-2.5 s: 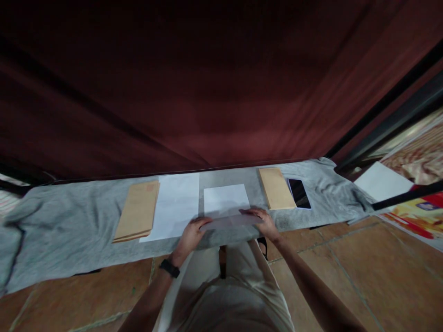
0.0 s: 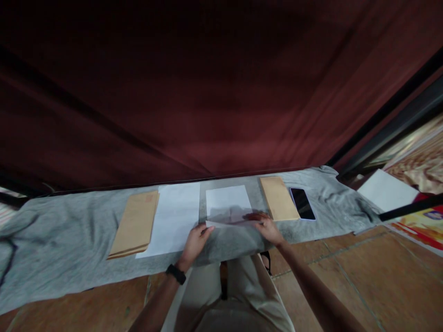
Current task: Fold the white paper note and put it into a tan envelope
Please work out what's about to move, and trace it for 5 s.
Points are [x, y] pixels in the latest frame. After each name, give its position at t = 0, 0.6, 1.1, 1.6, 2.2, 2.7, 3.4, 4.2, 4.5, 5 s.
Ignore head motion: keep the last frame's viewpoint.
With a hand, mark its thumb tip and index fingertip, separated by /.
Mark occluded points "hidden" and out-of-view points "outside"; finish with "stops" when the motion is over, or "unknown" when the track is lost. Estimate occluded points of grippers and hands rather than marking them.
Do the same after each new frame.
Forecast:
left hand: [211, 229]/[214, 228] [210, 209]/[209, 218] [210, 208]/[209, 212] [210, 207]/[208, 209] stops
right hand: [253, 223]/[248, 220] [250, 206]/[249, 210] [250, 205]/[250, 208] [251, 205]/[251, 207] [250, 203]/[251, 206] [249, 203]/[252, 206] [249, 203]/[252, 206] [250, 205]/[252, 209] [250, 206]/[251, 209] [235, 208]/[235, 199]

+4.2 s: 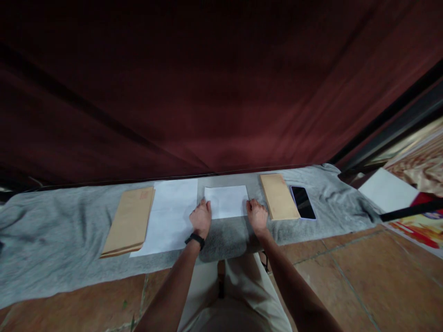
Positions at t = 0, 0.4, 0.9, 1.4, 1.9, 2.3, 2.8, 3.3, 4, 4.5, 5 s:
left hand: [208, 204]/[204, 205] [209, 204]/[205, 205] [209, 204]/[205, 204] [208, 204]/[203, 204] [228, 207]/[226, 198] [223, 210]/[221, 199] [222, 211]/[221, 200] [224, 208]/[221, 198] [219, 209]/[215, 198] [210, 214]/[207, 203] [213, 214]/[214, 211]
right hand: [249, 203]/[251, 207] [249, 204]/[250, 207] [234, 206]/[233, 197] [226, 211]/[226, 200] [230, 212]/[227, 201] [237, 209]/[238, 199] [224, 199]/[223, 191] [240, 201]/[241, 192] [239, 208]/[239, 197] [243, 207]/[244, 196] [247, 208]/[248, 197]

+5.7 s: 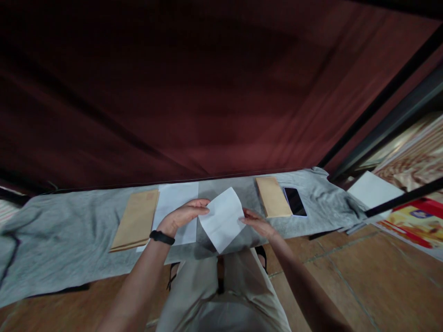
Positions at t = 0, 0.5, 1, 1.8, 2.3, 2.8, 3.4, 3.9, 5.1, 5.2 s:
white paper note: [223, 219] [230, 208] [226, 207] stops
left hand: [210, 214]/[214, 209] [213, 207]/[210, 204] [215, 222]/[212, 211] [212, 222]/[214, 214] [212, 222]/[214, 216] [216, 219]/[218, 212] [215, 223]/[214, 212] [219, 236]/[219, 222] [220, 237]/[228, 226] [221, 236]/[228, 225]
right hand: [242, 218]/[237, 211] [239, 211]/[239, 213] [242, 211]/[239, 204] [221, 209]/[214, 205] [227, 226]/[222, 217] [227, 232]/[223, 220] [227, 232]/[224, 219] [234, 229]/[231, 218] [239, 225]/[236, 215] [239, 225]/[236, 215]

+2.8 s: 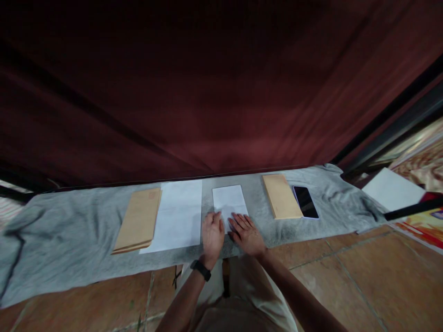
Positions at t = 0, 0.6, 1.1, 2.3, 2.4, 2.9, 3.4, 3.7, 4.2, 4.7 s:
left hand: [221, 220]/[223, 212] [220, 224]/[219, 212] [224, 238]/[224, 223] [226, 239]/[233, 227] [226, 238]/[234, 226] [224, 233]/[231, 225] [226, 235]/[229, 226] [223, 231]/[228, 226] [221, 234]/[225, 227] [219, 226]/[222, 229]
right hand: [232, 234]/[228, 221] [233, 233]/[229, 220] [240, 230]/[236, 218] [245, 227]/[242, 215] [245, 227]/[242, 215] [245, 229]/[242, 216] [246, 230]/[240, 221] [248, 227]/[241, 220] [250, 227]/[244, 226] [248, 222]/[244, 219]

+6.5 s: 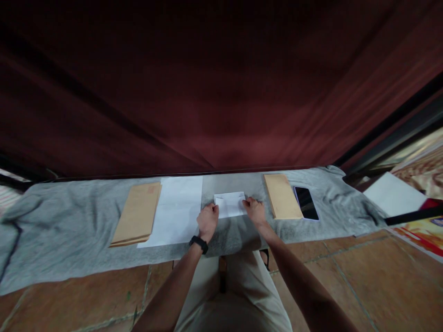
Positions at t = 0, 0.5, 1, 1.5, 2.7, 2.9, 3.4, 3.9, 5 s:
left hand: [216, 207]/[216, 210] [216, 204]/[215, 207] [216, 203]/[214, 205] [216, 203]/[214, 205] [216, 203]/[214, 206] [217, 206]/[216, 208] [216, 207]/[216, 209] [216, 207]/[215, 207] [221, 215]/[223, 208]
right hand: [244, 202]/[246, 205] [244, 199]/[247, 202] [243, 198]/[246, 200] [246, 201]/[247, 201] [246, 202]/[247, 204] [246, 202]/[246, 204] [246, 201]/[247, 204] [234, 214]/[231, 206] [229, 221]/[225, 209]

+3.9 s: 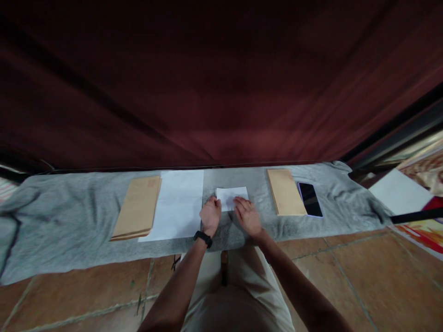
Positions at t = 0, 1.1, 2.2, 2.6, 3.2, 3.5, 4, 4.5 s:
white paper note: [232, 199] [232, 199] [231, 198] [231, 199] [233, 199] [234, 196] [234, 214] [231, 214]
left hand: [217, 201]/[216, 202] [222, 210]/[224, 202] [230, 207]/[229, 194] [227, 206]/[222, 193] [222, 197]/[223, 190] [221, 192]/[223, 190] [219, 227]/[229, 224] [213, 227]/[226, 221]
right hand: [236, 209]/[233, 201] [231, 216]/[226, 204] [235, 201]/[233, 192] [238, 200]/[238, 190] [241, 194]/[239, 188] [246, 188]/[242, 186] [256, 223]/[246, 220] [238, 218]/[232, 209]

